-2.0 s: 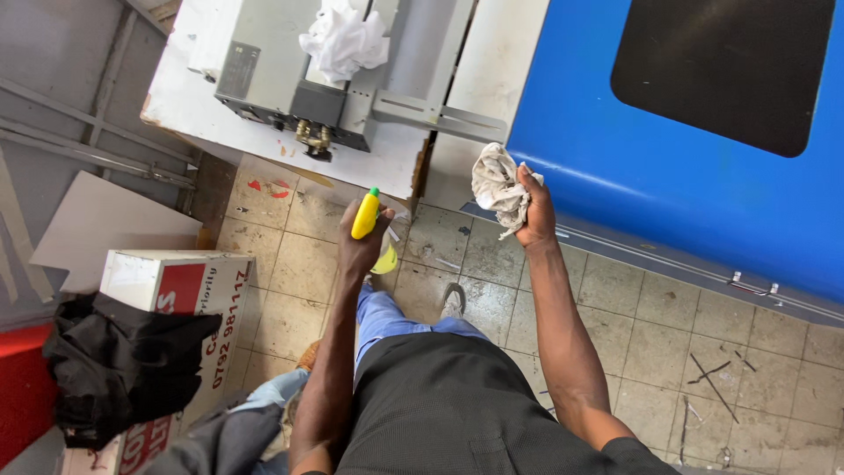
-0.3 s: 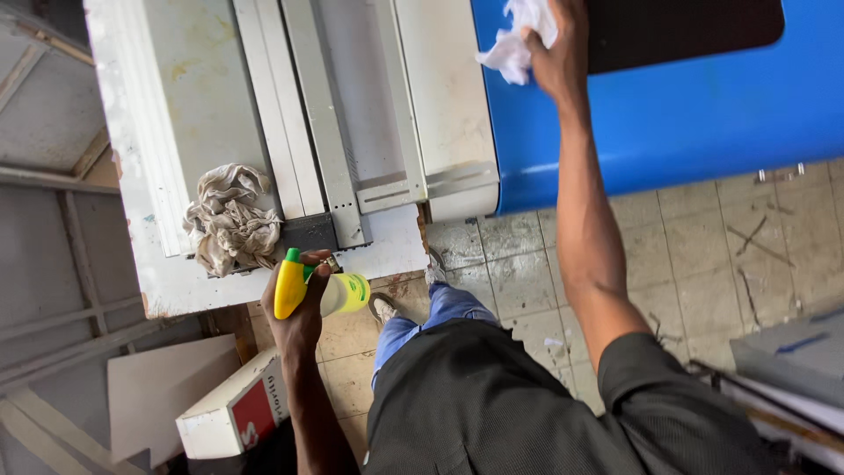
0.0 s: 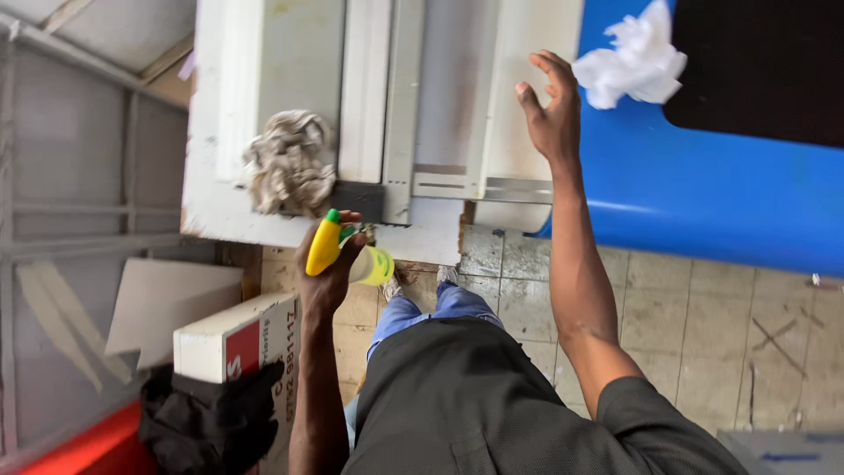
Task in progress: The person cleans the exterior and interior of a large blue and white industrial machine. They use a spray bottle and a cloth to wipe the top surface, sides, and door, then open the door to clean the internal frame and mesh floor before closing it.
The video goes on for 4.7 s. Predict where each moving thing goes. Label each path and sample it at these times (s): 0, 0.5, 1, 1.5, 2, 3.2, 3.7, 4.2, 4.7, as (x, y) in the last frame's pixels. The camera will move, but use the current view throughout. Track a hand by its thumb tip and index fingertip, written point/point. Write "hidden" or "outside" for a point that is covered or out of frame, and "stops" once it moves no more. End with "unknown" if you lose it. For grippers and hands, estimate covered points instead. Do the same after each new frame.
yellow spray bottle with green nozzle: (343, 253) (278, 271) (221, 278) (226, 256) (257, 279) (227, 239) (389, 284) (469, 311) (529, 324)
dirty beige rag: (290, 164) (289, 151) (284, 42) (343, 190) (330, 141) (445, 190) (472, 220) (552, 274) (618, 314)
left hand: (364, 243)/(350, 222) (299, 257)/(287, 250) (242, 274)/(234, 265) (242, 254)/(237, 243) (271, 273)/(269, 261) (248, 247)/(250, 231) (413, 296)/(399, 288) (502, 329)/(479, 315) (556, 352)/(539, 335)
right hand: (517, 84)/(525, 55) (234, 215)/(232, 156) (232, 60)/(258, 19) (351, 174)/(327, 169) (310, 150)/(343, 91) (471, 167)/(459, 142) (506, 199)/(490, 172) (589, 267)/(572, 246) (669, 315)/(654, 287)

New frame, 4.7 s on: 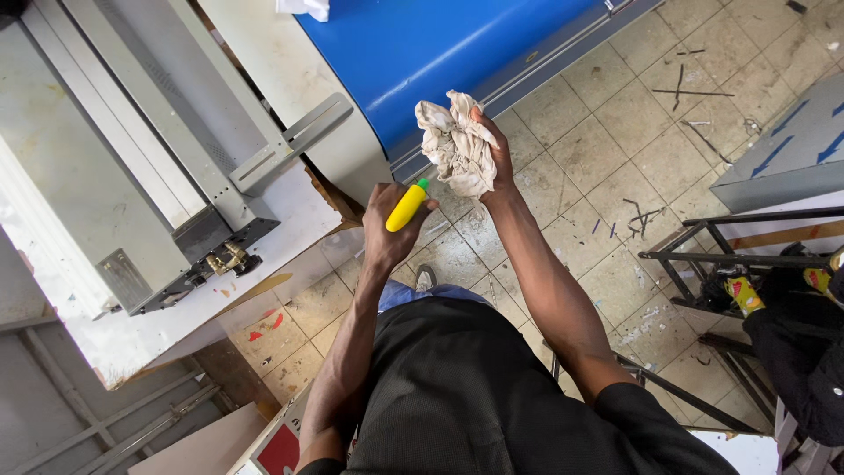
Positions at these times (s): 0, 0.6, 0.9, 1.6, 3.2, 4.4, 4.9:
yellow spray bottle with green nozzle: (407, 210) (415, 215) (379, 215) (287, 217) (277, 225) stops
dirty beige rag: (456, 142) (453, 155) (410, 148) (363, 147) (426, 52) outside outside
clean white cloth: (305, 8) (305, 8) (305, 8) (305, 8) (154, 79) (246, 89) hidden
left hand: (438, 209)/(419, 210) (431, 216)/(425, 202) (394, 208)/(380, 203) (290, 190)/(243, 186) (102, 44)/(104, 36) outside outside
right hand: (474, 106)/(449, 97) (467, 120)/(441, 116) (417, 113)/(396, 110) (359, 92)/(333, 109) (424, 6)/(397, 7) outside outside

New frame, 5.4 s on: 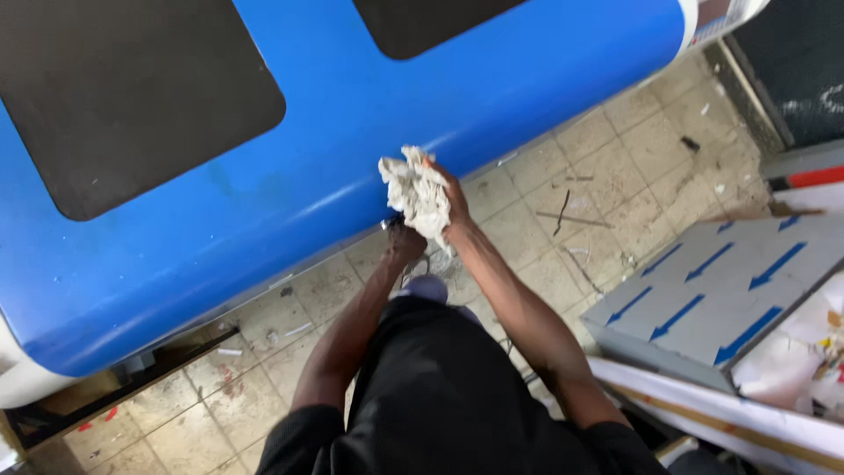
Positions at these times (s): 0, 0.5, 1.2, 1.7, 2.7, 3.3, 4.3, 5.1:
dirty beige rag: (417, 194) (461, 230) (489, 228) (481, 142) outside hidden hidden outside
blue machine lid with two windows: (323, 106) (348, 105) (333, 51) outside outside outside outside outside
left hand: (428, 202)/(426, 179) (459, 230)/(438, 190) (440, 187)/(435, 186) (433, 118)/(420, 123) outside unknown
right hand: (424, 151)/(401, 152) (458, 190)/(435, 197) (486, 171)/(448, 192) (514, 64)/(461, 59) outside unknown

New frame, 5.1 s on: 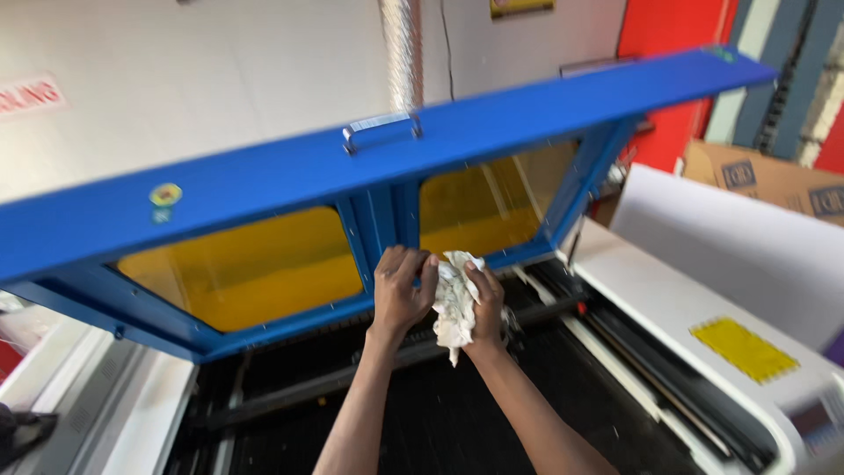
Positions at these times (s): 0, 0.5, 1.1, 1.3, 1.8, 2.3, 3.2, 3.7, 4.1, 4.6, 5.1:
dirty beige rag: (456, 301) (534, 455) (685, 470) (706, 373) (688, 365) (592, 282) (582, 277) (578, 270) (578, 273) (578, 277) (567, 269)
left hand: (434, 258)/(434, 277) (526, 459)/(524, 459) (680, 471)/(678, 469) (666, 435)/(669, 435) (687, 398)/(692, 395) (624, 402)/(624, 394) (635, 357)/(636, 354) (591, 372)/(593, 375) (585, 385)/(588, 385) (580, 336)/(580, 333) (573, 275)/(571, 275)
right hand: (463, 270)/(462, 254) (538, 423)/(520, 422) (685, 429)/(662, 434) (703, 366)/(702, 352) (695, 383)/(680, 366) (589, 281)/(577, 268) (579, 272)/(572, 259) (575, 272)/(576, 262) unknown

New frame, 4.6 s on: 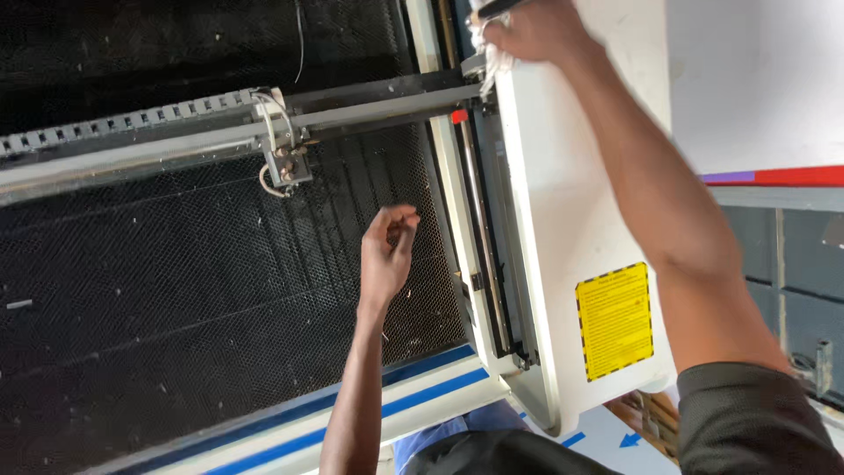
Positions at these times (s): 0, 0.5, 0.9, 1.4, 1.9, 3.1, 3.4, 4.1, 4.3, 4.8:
dirty beige rag: (491, 46) (475, 22) (475, 16) (476, 31) (474, 27) (470, 52) (469, 39) (506, 187) (522, 285) (560, 474)
left hand: (410, 229)/(416, 217) (465, 102)/(465, 81) (483, 67)/(475, 22) (451, 37)/outside outside (442, 26)/outside (458, 2)/outside (509, 212)/(516, 175) (529, 309)/(533, 279) (569, 472)/(567, 443)
right hand: (469, 28)/(517, 58) (476, 2)/outside (483, 36)/(465, 19) (476, 16)/outside outside (488, 43)/(480, 14) outside (505, 211)/(506, 209) (522, 308)/(526, 307) outside

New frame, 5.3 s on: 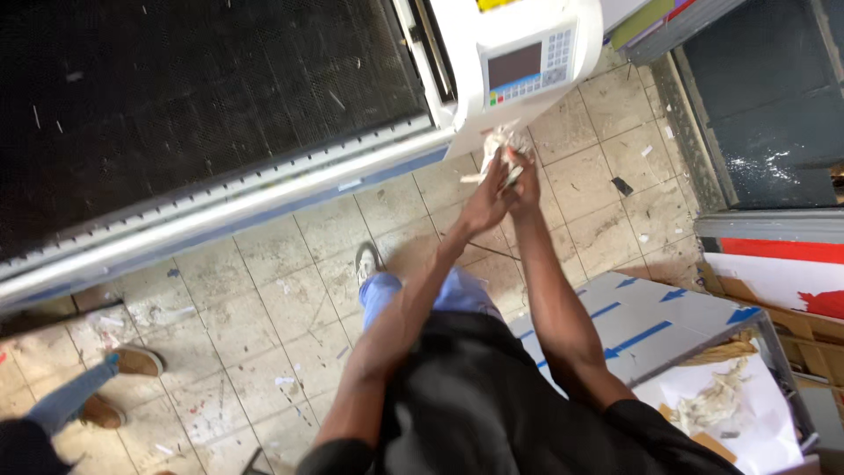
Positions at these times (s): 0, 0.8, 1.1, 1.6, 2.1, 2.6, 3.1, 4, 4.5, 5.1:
dirty beige rag: (502, 150) (412, 137) (379, 154) (376, 162) (422, 141) (317, 185) (185, 212) (408, 153) (266, 182) (53, 259)
left hand: (535, 183)/(506, 137) (262, 186)/(265, 168) (307, 174)/(300, 164) (297, 195)/(276, 177) (300, 191)/(284, 185) (278, 192)/(275, 177) (165, 239)/(147, 220) (173, 224)/(162, 217) (181, 233)/(168, 214) (79, 290)/(65, 272)
right hand: (507, 137)/(512, 133) (416, 133)/(432, 124) (382, 154)/(386, 138) (373, 154)/(393, 141) (419, 148)/(419, 124) (315, 182)/(309, 171) (153, 227)/(145, 224) (413, 144)/(397, 129) (258, 177)/(266, 172) (64, 272)/(25, 264)

